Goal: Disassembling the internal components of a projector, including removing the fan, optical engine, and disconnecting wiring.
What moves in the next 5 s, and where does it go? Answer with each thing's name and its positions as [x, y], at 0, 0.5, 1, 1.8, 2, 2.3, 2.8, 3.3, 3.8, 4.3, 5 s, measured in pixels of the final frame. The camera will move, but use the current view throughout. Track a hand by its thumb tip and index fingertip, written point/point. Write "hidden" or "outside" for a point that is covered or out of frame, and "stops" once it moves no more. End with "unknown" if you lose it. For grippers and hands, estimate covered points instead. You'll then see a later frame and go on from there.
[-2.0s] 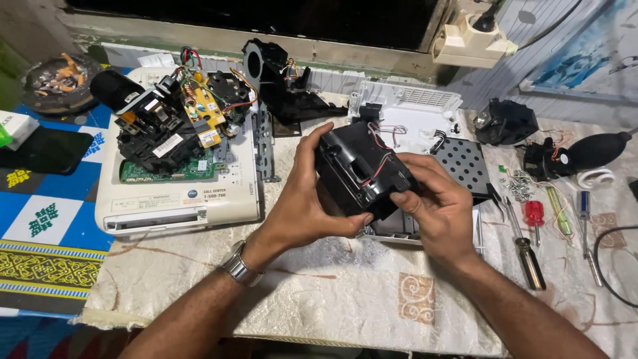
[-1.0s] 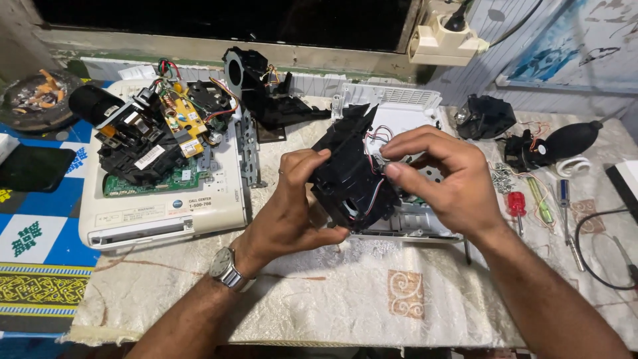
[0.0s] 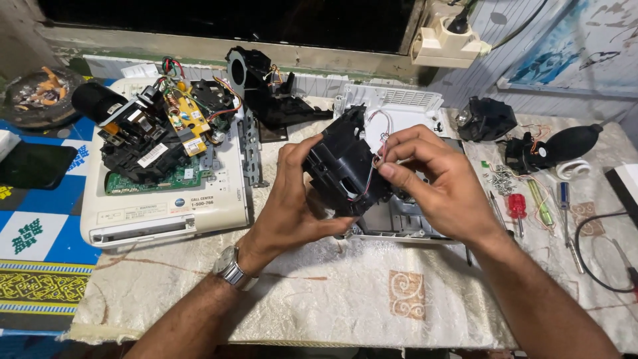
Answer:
black plastic fan cover: [347, 168] [354, 170] [351, 167] [348, 166] [342, 163] [340, 162] [339, 160] [339, 162] [348, 164] [389, 134] [503, 123]
black plastic fan duct housing: [319, 179] [320, 176] [319, 173] [319, 177] [313, 174] [311, 172] [311, 173] [318, 128] [323, 128] [319, 146] [312, 137]
left hand: [355, 222]/[320, 138] [353, 226]/[319, 142] [354, 220]/[317, 137] [357, 217]/[320, 139] [354, 216]/[311, 132] [354, 212]/[307, 130] [354, 207]/[307, 132] [357, 211]/[314, 137] [358, 214]/[315, 139] [354, 210]/[307, 136] [346, 203]/[305, 144]
right hand: [385, 170]/[383, 168] [404, 147]/[401, 148] [417, 165]/[417, 163] [381, 170]/[375, 163] [399, 164]/[394, 152] [408, 173]/[399, 167] [375, 205]/[371, 197] [366, 179]/[366, 174] [353, 213]/[373, 137] [384, 191]/[416, 117] [483, 193]/[498, 121]

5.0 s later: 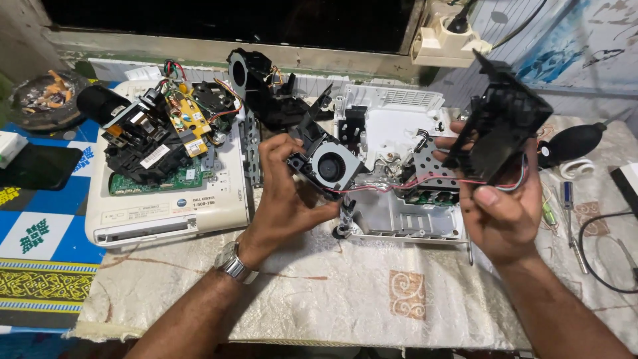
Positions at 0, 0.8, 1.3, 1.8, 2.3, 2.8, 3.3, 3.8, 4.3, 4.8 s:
black plastic fan cover: [498, 122] [524, 121] [399, 166] [382, 183] [380, 157] [357, 170] [334, 184] [311, 197] stops
black plastic fan duct housing: [311, 138] [300, 125] [287, 120] [271, 119] [215, 106] [291, 143] [310, 139] [325, 136] stops
small blower fan with wires: [333, 167] [324, 162] [311, 155] [300, 150] [245, 142] [311, 200] [333, 186] [337, 179] stops
left hand: [345, 203]/[303, 144] [331, 192]/[293, 152] [326, 188]/[277, 141] [318, 181]/[264, 133] [280, 189]/[197, 127] [324, 253]/[268, 166] [339, 219]/[296, 164] [341, 214]/[312, 155] [338, 210]/[314, 148] [333, 211]/[315, 145]
right hand: [480, 192]/[496, 120] [505, 180]/[531, 118] [396, 208]/[433, 152] [372, 224]/[413, 169] [379, 185]/[407, 138] [324, 193]/[331, 180] [345, 194]/[340, 182] [376, 198]/[372, 150] [348, 201]/[345, 179] [351, 186]/[346, 180]

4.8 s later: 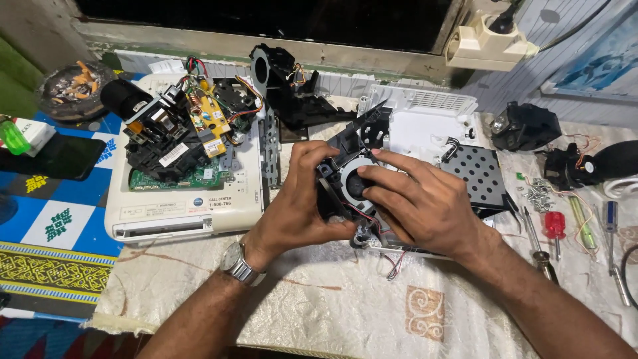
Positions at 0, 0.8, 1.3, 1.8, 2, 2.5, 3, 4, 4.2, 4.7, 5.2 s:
black plastic fan duct housing: [348, 142] [351, 172] [362, 176] [361, 146] [365, 142] [367, 144] [371, 145] [368, 147] [365, 148] [360, 157] [373, 155]
small blower fan with wires: [358, 184] [373, 197] [381, 206] [365, 205] [372, 206] [371, 209] [376, 207] [377, 203] [373, 203] [380, 201] [387, 199]
small metal plate: hidden hidden hidden [353, 176] [357, 178] [361, 180] [362, 181] [367, 178] [366, 180] [321, 149] [324, 159]
left hand: [352, 221]/[337, 152] [368, 241]/[356, 158] [367, 253]/[365, 163] [361, 233]/[337, 182] [367, 229]/[342, 190] [367, 229]/[344, 195] [365, 238]/[342, 178] [343, 202]/[355, 191] [361, 203]/[353, 199] [312, 168]/[313, 164] [322, 175]/[321, 183]
right hand: [372, 198]/[368, 191] [379, 230]/[363, 165] [389, 237]/[373, 179] [397, 239]/[398, 127] [402, 212]/[407, 129] [390, 211]/[379, 164] [393, 207]/[383, 162] [391, 203]/[385, 162] [388, 204]/[383, 164] [396, 201]/[387, 167] [412, 198]/[401, 168]

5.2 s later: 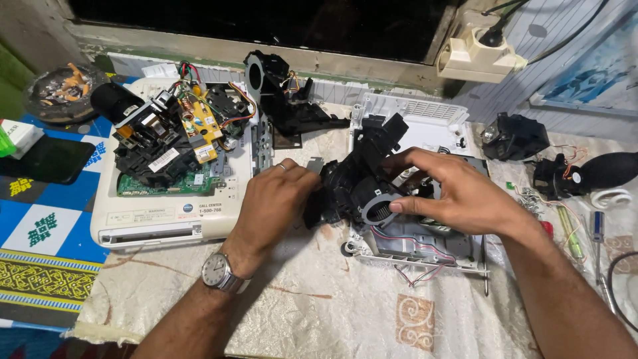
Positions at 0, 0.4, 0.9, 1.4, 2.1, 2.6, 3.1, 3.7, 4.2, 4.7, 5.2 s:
black plastic fan duct housing: [364, 163] [362, 155] [349, 156] [358, 160] [360, 160] [349, 139] [342, 172] [347, 180] [337, 182] [326, 168] [330, 171]
small blower fan with wires: [378, 206] [377, 195] [364, 198] [373, 204] [375, 209] [364, 180] [378, 185] [378, 192] [380, 196] [390, 187] [430, 154]
small metal plate: [315, 166] [310, 169] [303, 175] [295, 181] stops
left hand: [313, 181]/[312, 190] [321, 180]/[327, 171] [340, 181]/[330, 145] [357, 196]/[338, 147] [356, 200]/[340, 144] [349, 208]/[316, 145] [337, 194]/[324, 141] [332, 184]/[338, 173] [340, 192]/[335, 179] [316, 173]/[310, 166] [291, 161]/[298, 156]
right hand: [402, 206]/[392, 176] [392, 193]/[385, 162] [372, 199]/[372, 164] [372, 190]/[373, 181] [376, 193]/[368, 183] [381, 195]/[376, 188] [357, 208]/[366, 202] [351, 204]/[375, 211] [353, 198]/[378, 211] [368, 200]/[396, 215] [412, 168]/[436, 185]

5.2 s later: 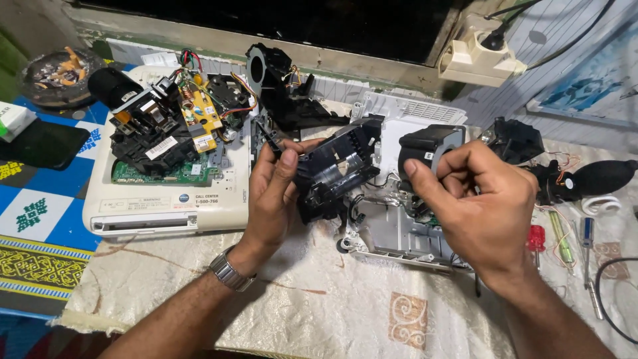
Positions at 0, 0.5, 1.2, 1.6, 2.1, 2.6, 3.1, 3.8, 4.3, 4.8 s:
black plastic fan duct housing: [331, 165] [328, 168] [319, 144] [331, 144] [326, 148] [317, 155] [303, 141] stops
small blower fan with wires: [431, 152] [429, 156] [442, 150] [451, 155] [407, 161] [424, 164] [372, 182] [353, 178] [363, 188] [364, 190]
left hand: [292, 154]/[299, 149] [287, 150]/[299, 149] [299, 134]/[289, 130] [312, 111]/[293, 105] [318, 133]/[283, 112] [305, 147]/[267, 115] [335, 165]/[338, 131] [327, 170]/[352, 163] [339, 182]/[349, 160] [342, 182]/[359, 177]
right hand: [412, 164]/[436, 182] [408, 166]/[435, 188] [423, 166]/[443, 181] [426, 167]/[454, 183] [390, 186]/[415, 188] [413, 197]/[435, 200] [361, 210]/[371, 202] [411, 190]/[417, 162] [375, 230]/[358, 191] [394, 217]/[372, 193]

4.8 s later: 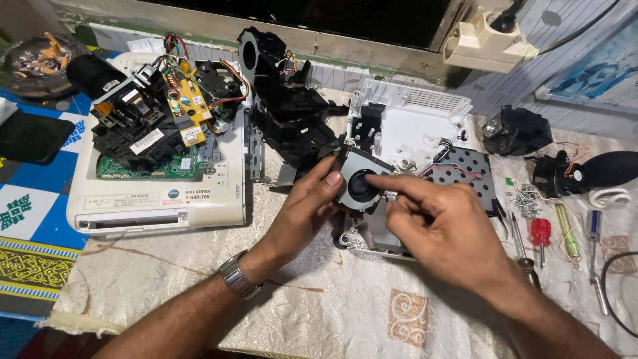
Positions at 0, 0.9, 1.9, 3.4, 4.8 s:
small blower fan with wires: [363, 183] [360, 178] [361, 206] [354, 203] [351, 204]
left hand: [339, 175]/[358, 169] [332, 175]/[353, 149] [329, 216]/[365, 186] [326, 206]/[360, 182] [320, 198]/[356, 177]
right hand: [394, 213]/[372, 187] [393, 205]/[375, 197] [381, 232]/[397, 205] [374, 232]/[406, 211] [379, 227]/[371, 182]

